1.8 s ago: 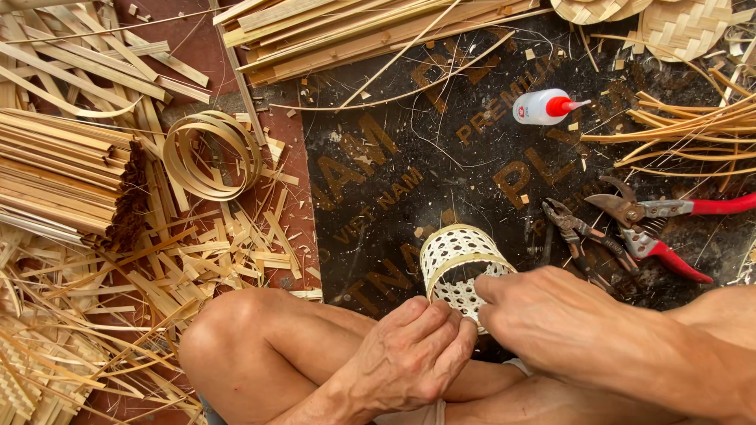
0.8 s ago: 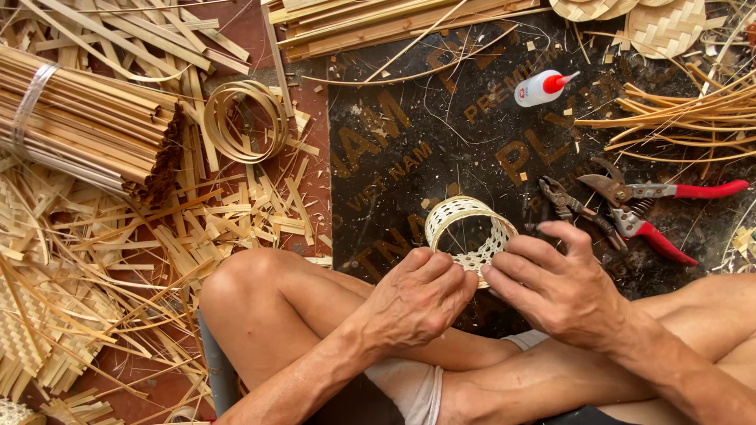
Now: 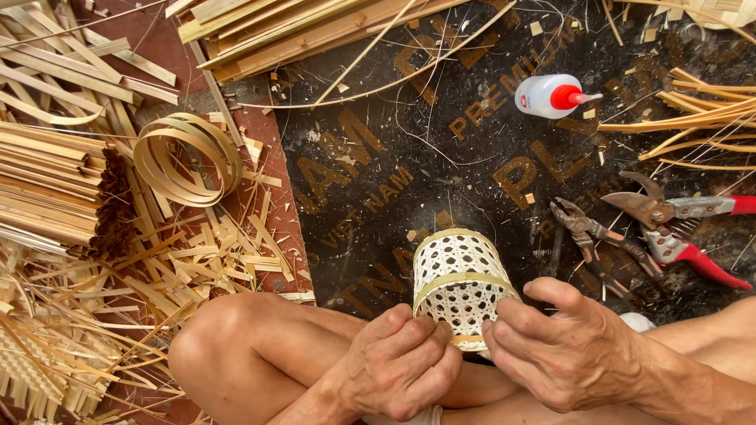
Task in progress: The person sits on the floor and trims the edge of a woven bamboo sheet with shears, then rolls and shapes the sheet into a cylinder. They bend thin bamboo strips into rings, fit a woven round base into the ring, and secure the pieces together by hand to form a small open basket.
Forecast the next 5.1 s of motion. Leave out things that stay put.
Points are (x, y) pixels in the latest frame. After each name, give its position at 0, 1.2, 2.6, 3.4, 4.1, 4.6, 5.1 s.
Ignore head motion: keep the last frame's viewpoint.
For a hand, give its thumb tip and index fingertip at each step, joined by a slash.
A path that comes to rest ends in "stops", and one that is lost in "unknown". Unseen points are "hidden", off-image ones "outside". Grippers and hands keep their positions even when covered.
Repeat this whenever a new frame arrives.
small open-weave bamboo basket cylinder: (463, 287) (455, 283) (468, 284) (445, 262) (450, 259) (454, 260) (447, 267)
left hand: (447, 370)/(452, 344) (448, 340)/(440, 343) (417, 348)/(417, 325) (414, 261)/(398, 238) (416, 234)/(401, 209) (431, 268)/(405, 234) (427, 234)/(407, 230)
right hand: (513, 362)/(496, 333) (505, 355)/(493, 328) (492, 351)/(488, 340) (461, 228)/(473, 224) (440, 238)/(450, 220) (491, 255)/(492, 230) (483, 258)/(479, 237)

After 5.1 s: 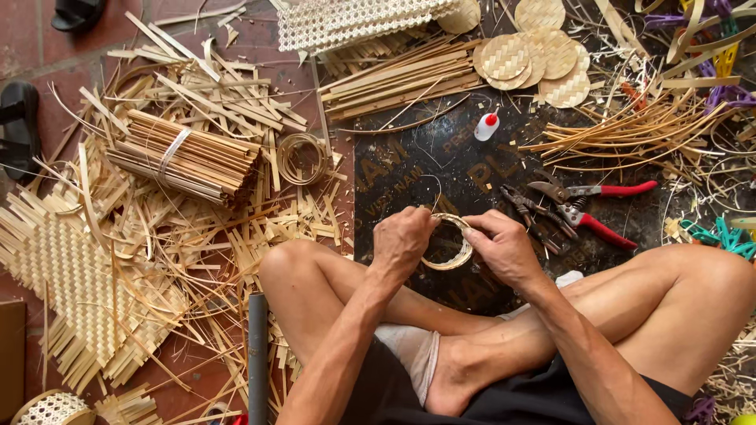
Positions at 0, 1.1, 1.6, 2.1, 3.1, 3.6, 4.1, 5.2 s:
small open-weave bamboo basket cylinder: (445, 241) (437, 233) (440, 233) (442, 232) (448, 228) (446, 228) (445, 227) (439, 226)
round woven bamboo base disc: (504, 57) (504, 57) (550, 52) (444, 236) (448, 231) (444, 231) stops
left hand: (433, 219)/(421, 218) (421, 255)/(412, 236) (418, 254)/(412, 235) (411, 232)/(413, 218) (423, 235)/(418, 214) (439, 249)/(415, 215) (441, 248)/(414, 217) (419, 218)/(413, 201)
right hand: (467, 229)/(464, 220) (520, 58)/(536, 49) (569, 54)/(572, 44) (468, 242)/(469, 229) (466, 231)/(475, 214) (460, 231)/(469, 212) (457, 229)/(465, 216) (457, 218)/(452, 206)

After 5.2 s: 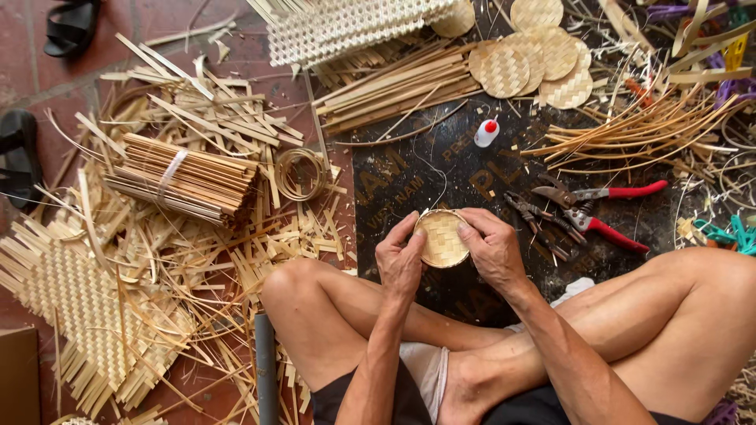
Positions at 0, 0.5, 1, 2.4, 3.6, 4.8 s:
thin flexible bamboo strip: hidden hidden hidden (552, 227) (452, 296) (395, 315)
dark worn metal pliers: (539, 220) (539, 220) (539, 220) (539, 220) (503, 308) (495, 352)
left hand: (422, 228)/(415, 210) (423, 221)/(419, 203) (422, 227)/(417, 211) (530, 288)/(524, 254) (457, 303)/(458, 295) (463, 340)/(457, 335)
right hand: (460, 226)/(455, 214) (456, 220)/(451, 207) (453, 221)/(447, 208) (582, 263)/(582, 254) (535, 337)/(527, 316) (524, 388)/(501, 368)

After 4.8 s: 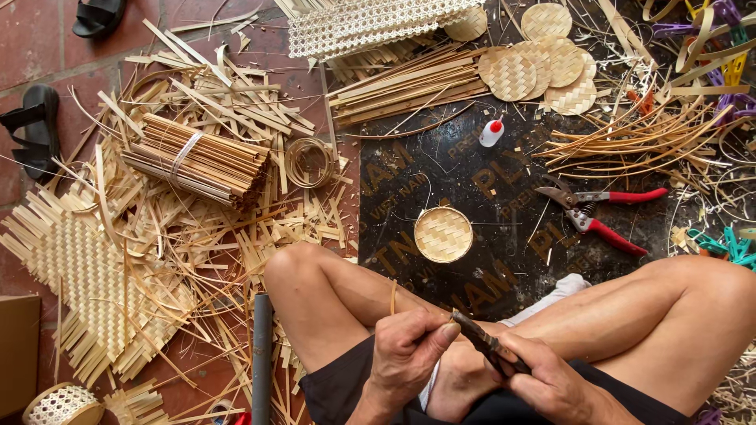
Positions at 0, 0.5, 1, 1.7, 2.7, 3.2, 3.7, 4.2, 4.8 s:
thin flexible bamboo strip: (395, 300) (403, 305) (444, 284) (388, 279) (409, 264) (403, 263) (377, 267) (348, 272) (348, 283)
dark worn metal pliers: (488, 344) (508, 327) (522, 307) (508, 323) (522, 211) (503, 214) stops
red-handled pruning shears: (587, 209) (587, 209) (587, 209) (587, 209) (587, 209) (589, 210) (573, 230) (494, 314) (567, 228)
left hand: (458, 327)/(453, 323) (300, 276)/(321, 259) (438, 298)/(446, 270) (467, 306)/(466, 300) (404, 275)/(411, 261) (403, 273)/(412, 263) (423, 275)/(427, 270) (429, 285)/(426, 278) (192, 337)/(221, 336)
right hand: (513, 381)/(493, 360) (522, 361)/(506, 326) (530, 339)/(529, 308) (524, 364)/(516, 354) (534, 235)/(536, 227) (584, 249)/(595, 191) (571, 246)/(568, 215) (498, 326)/(488, 283) (558, 246)/(567, 208)

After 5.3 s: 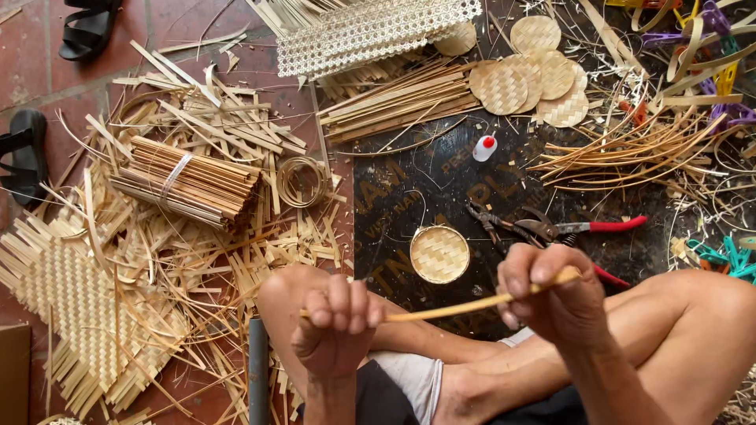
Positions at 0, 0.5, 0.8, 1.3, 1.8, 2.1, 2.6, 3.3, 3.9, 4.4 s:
thin flexible bamboo strip: (446, 312) (485, 224) (502, 250) (515, 288) (491, 290) (536, 255) (555, 259) stops
left hand: (302, 326)/(321, 326) (428, 299)/(427, 292) (388, 278)/(389, 271) (384, 285)/(395, 267) (383, 313)/(392, 306) (406, 265)/(396, 242) (418, 261)/(410, 244) (431, 262)/(417, 241) stops
right hand: (564, 279)/(537, 285) (473, 313)/(475, 298) (576, 351)/(561, 322) (638, 272)/(610, 279) (578, 239)/(555, 243) (617, 203)/(597, 205) (480, 252)/(481, 242) (460, 267)/(467, 250) (440, 241)/(441, 236) (425, 244)/(428, 238)

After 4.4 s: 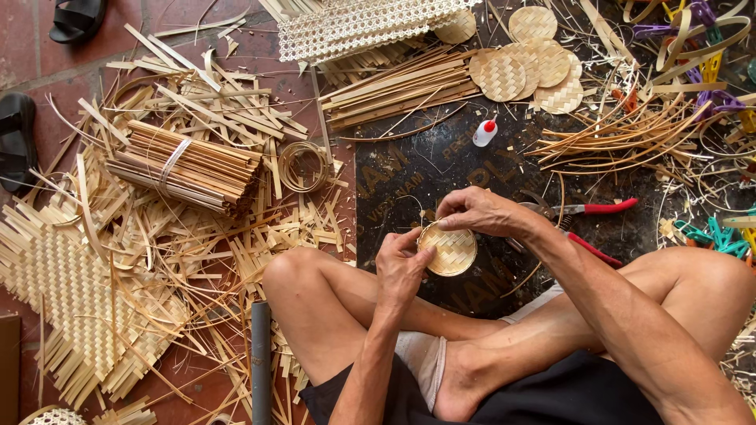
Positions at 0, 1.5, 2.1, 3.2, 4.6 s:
small open-weave bamboo basket cylinder: (446, 248) (452, 225) (458, 226) (454, 229) (453, 230)
round woven bamboo base disc: (446, 249) (453, 226) (458, 227) (454, 231) (454, 234)
thin flexible bamboo strip: (552, 243) (544, 249) (513, 248) (453, 206) (453, 217)
left hand: (433, 246)/(420, 228) (427, 214)/(423, 209) (428, 284)/(436, 264) (453, 265)/(450, 258) (447, 265)/(450, 257)
right hand: (429, 225)/(430, 221) (585, 184)/(589, 168) (577, 211)/(580, 196) (485, 280)/(491, 267) (474, 266)/(481, 258)

